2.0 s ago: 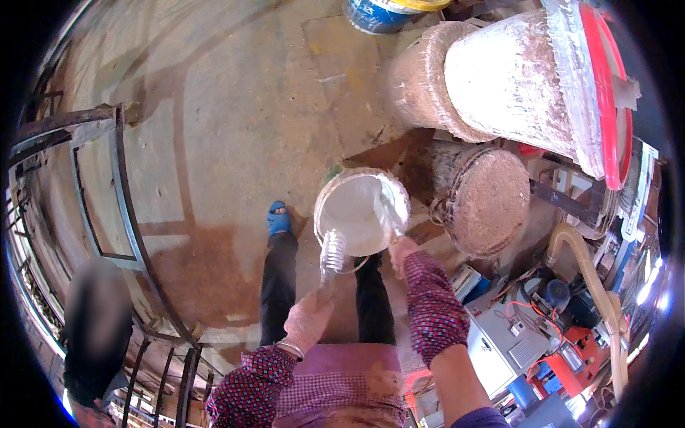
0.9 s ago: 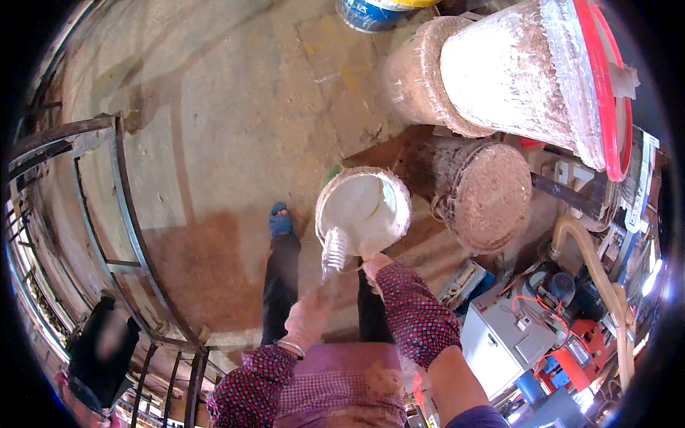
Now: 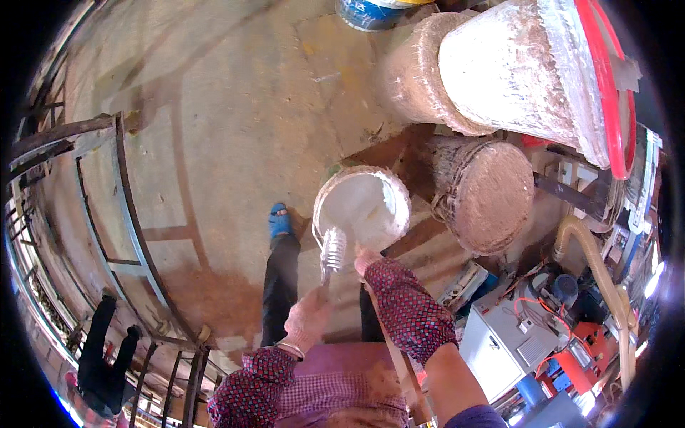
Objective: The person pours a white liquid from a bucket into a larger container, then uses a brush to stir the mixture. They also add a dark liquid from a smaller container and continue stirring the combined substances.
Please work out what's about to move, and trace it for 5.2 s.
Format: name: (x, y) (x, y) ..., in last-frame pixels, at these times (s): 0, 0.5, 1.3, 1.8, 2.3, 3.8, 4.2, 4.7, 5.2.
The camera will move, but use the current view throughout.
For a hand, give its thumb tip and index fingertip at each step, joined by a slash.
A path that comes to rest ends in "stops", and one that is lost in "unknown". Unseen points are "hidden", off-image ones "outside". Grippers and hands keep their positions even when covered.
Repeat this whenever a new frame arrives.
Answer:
long wooden stirring stick: (377, 307) (370, 305) (379, 306) (373, 307) (364, 310) (370, 302) (355, 308) (354, 304) (367, 306)
right hand: (358, 261)/(363, 259) (350, 255)/(353, 261) (357, 259)/(366, 264) (351, 257)/(352, 266) (350, 264)/(352, 263) (346, 254)/(350, 253) (340, 262)/(345, 263) (338, 259)/(344, 259) (346, 261)/(348, 257)

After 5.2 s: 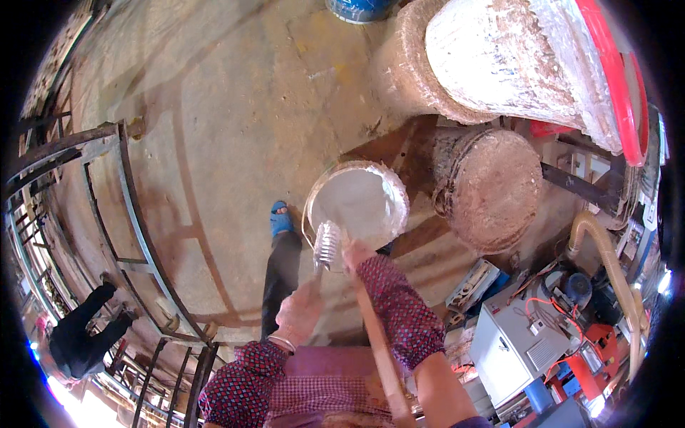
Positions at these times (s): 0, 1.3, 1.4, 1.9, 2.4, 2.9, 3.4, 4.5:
long wooden stirring stick: (366, 305) (390, 299) (382, 306) (389, 307) (382, 311) (379, 310) (382, 311) (363, 313)
right hand: (345, 259)/(348, 254) (366, 241)/(366, 238) (365, 256)/(368, 249) (358, 264)/(356, 250) (360, 263)/(360, 243) (365, 261)/(362, 242) (364, 266)/(360, 244) (353, 265)/(350, 245)

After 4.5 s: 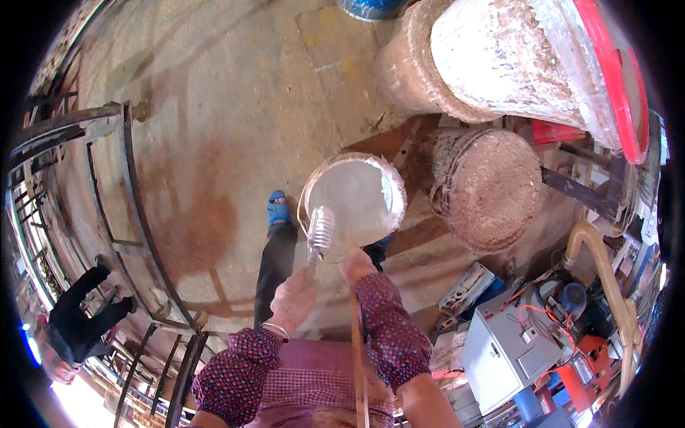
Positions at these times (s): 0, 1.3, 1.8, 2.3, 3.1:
long wooden stirring stick: (354, 308) (394, 351) (384, 328) (393, 312) (379, 308)
small glue-coated roller brush: (318, 242) (321, 291) (318, 303) (362, 299) (343, 314)
left hand: (313, 285)/(307, 271) (332, 339)/(333, 336) (330, 356)/(328, 348) (342, 357)/(337, 344) (349, 363)/(339, 354)
right hand: (347, 258)/(346, 239) (376, 328)/(374, 324) (364, 300)/(362, 302) (367, 284)/(367, 283) (366, 265)/(360, 275)

